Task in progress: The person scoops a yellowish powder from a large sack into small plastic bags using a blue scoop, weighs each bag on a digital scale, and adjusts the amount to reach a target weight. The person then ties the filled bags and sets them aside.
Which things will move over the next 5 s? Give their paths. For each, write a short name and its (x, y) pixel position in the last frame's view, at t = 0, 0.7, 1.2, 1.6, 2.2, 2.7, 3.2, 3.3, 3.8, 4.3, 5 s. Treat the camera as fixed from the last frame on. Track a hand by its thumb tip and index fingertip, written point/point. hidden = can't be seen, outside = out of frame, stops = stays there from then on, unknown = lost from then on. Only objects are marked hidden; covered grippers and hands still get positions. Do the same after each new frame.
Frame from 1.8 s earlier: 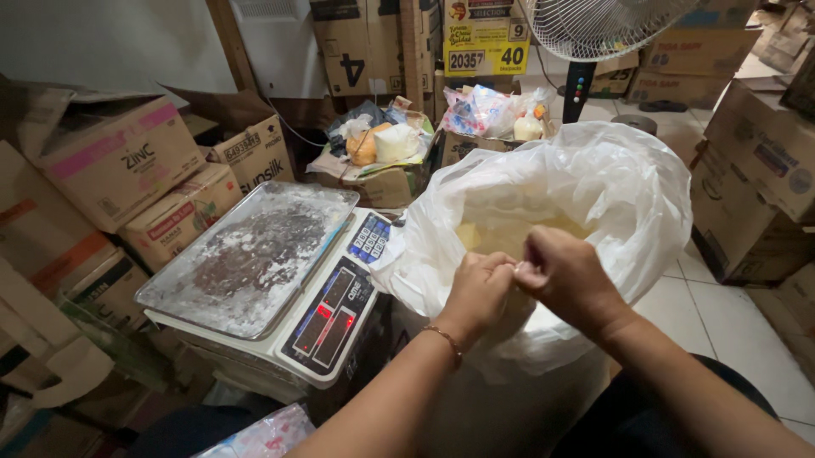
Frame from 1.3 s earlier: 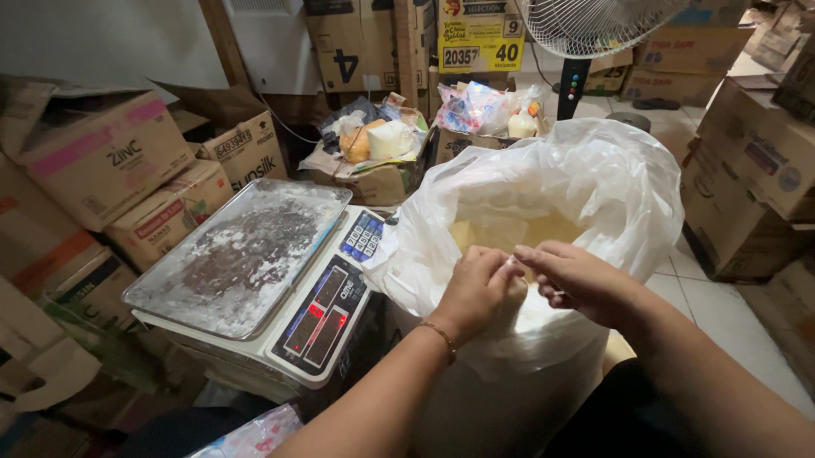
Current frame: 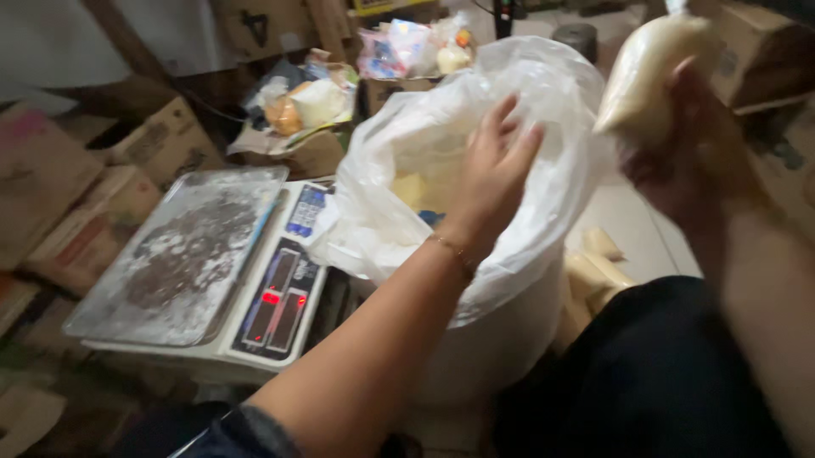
tied plastic bag of yellowish powder: (652, 79) (611, 243) (605, 253) (605, 253) hidden hidden hidden hidden hidden hidden hidden
small clear open plastic bag: hidden hidden hidden hidden hidden hidden hidden hidden hidden (274, 423) (305, 351)
left hand: (528, 134)/(509, 102) (533, 257)/(512, 214) (525, 247)/(511, 201) (510, 242)/(497, 199) (420, 258)/(403, 213) (345, 271)/(321, 231) (157, 345)/(131, 312) (153, 360)/(131, 329) (174, 375)/(152, 345) (194, 372)/(179, 342) (282, 325)/(289, 330)
right hand: (650, 95)/(617, 104) (613, 233)/(618, 243) (634, 253)/(638, 261) (646, 224)/(646, 221) (479, 141)/(470, 117) (358, 187)/(349, 169) (291, 388)/(287, 397) (285, 409)/(282, 415) (272, 437)/(268, 439) (251, 404)/(252, 401) (324, 272)/(321, 278)

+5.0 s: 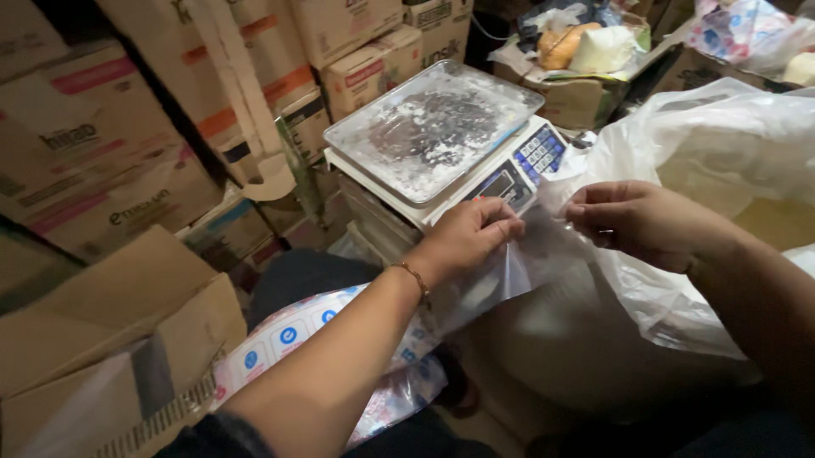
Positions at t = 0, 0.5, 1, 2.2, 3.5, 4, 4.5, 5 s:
small clear open plastic bag: (516, 261) (548, 252) (548, 283) (558, 285) (574, 276) (587, 268) (583, 223) (583, 192)
translucent plastic scoop: (703, 188) (703, 188) (703, 188) (703, 188) (703, 188) (703, 188) (683, 191) (704, 178)
left hand: (519, 228)/(514, 235) (543, 221)/(520, 210) (564, 228)/(541, 233) (555, 254)/(569, 254) (548, 245)/(564, 241) (560, 244)/(579, 242) (549, 199)/(574, 193) (547, 174)/(577, 165)
right hand: (580, 206)/(568, 210) (588, 217)/(589, 227) (554, 251)/(549, 252) (576, 272)/(572, 272) (732, 181)/(734, 158) (698, 213)/(731, 214) (664, 192)/(677, 195) (617, 184)/(617, 195)

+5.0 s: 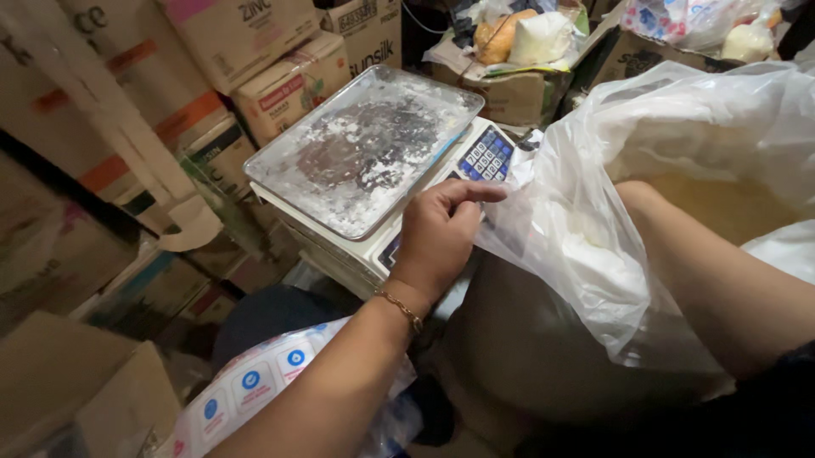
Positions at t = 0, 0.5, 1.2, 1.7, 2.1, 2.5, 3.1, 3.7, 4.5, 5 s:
small clear open plastic bag: (512, 223) (512, 236) (511, 236) (511, 218) (504, 177) (619, 187) (663, 211) (650, 207) (605, 202) (600, 200)
translucent plastic scoop: (638, 178) (661, 164) (679, 220) (638, 202) (620, 187) (739, 190) outside outside (682, 192) (664, 192)
left hand: (470, 206)/(501, 194) (469, 218)/(503, 206) (467, 213)/(502, 201) (469, 202)/(504, 188) (468, 152)/(504, 138) (606, 124)/(629, 121) (681, 158)/(681, 171) (687, 156)/(690, 168) (595, 161)/(611, 142) (602, 149)/(620, 134)
right hand: (554, 187)/(557, 196) (634, 191)/(650, 191) (662, 230)/(708, 188) (607, 196)/(636, 190) (608, 208)/(619, 208) (703, 208)/(683, 204) outside outside (660, 214)/(699, 178) (622, 204)/(616, 188)

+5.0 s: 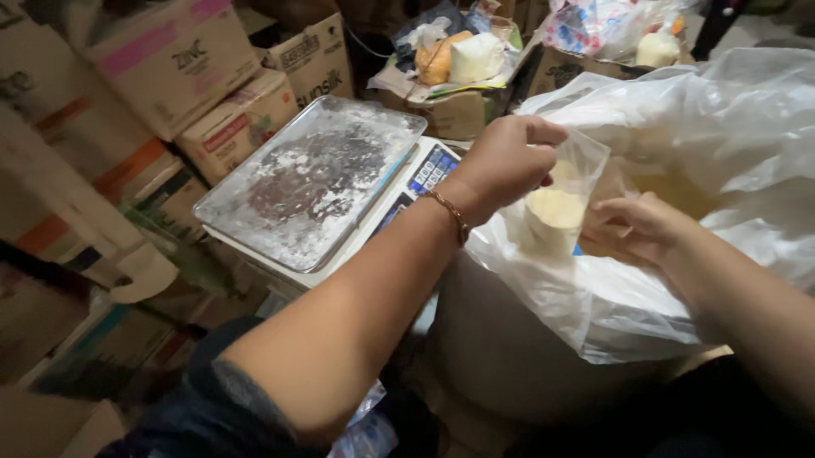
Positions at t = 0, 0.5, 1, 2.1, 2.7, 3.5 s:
small clear open plastic bag: (556, 206) (571, 204) (577, 205) (659, 155) (689, 125) (676, 245)
translucent plastic scoop: (606, 197) (719, 126) (709, 107) hidden hidden hidden
left hand: (551, 156)/(568, 139) (577, 160)/(590, 147) (579, 161)/(593, 162) (619, 142)/(565, 120) (574, 162)/(582, 171) (687, 169)/(713, 194)
right hand: (586, 205)/(581, 188) (775, 154)/(795, 101) (768, 136)/(799, 36) (704, 67)/(705, 87) (768, 9)/(780, 39) (662, 128)/(658, 140)

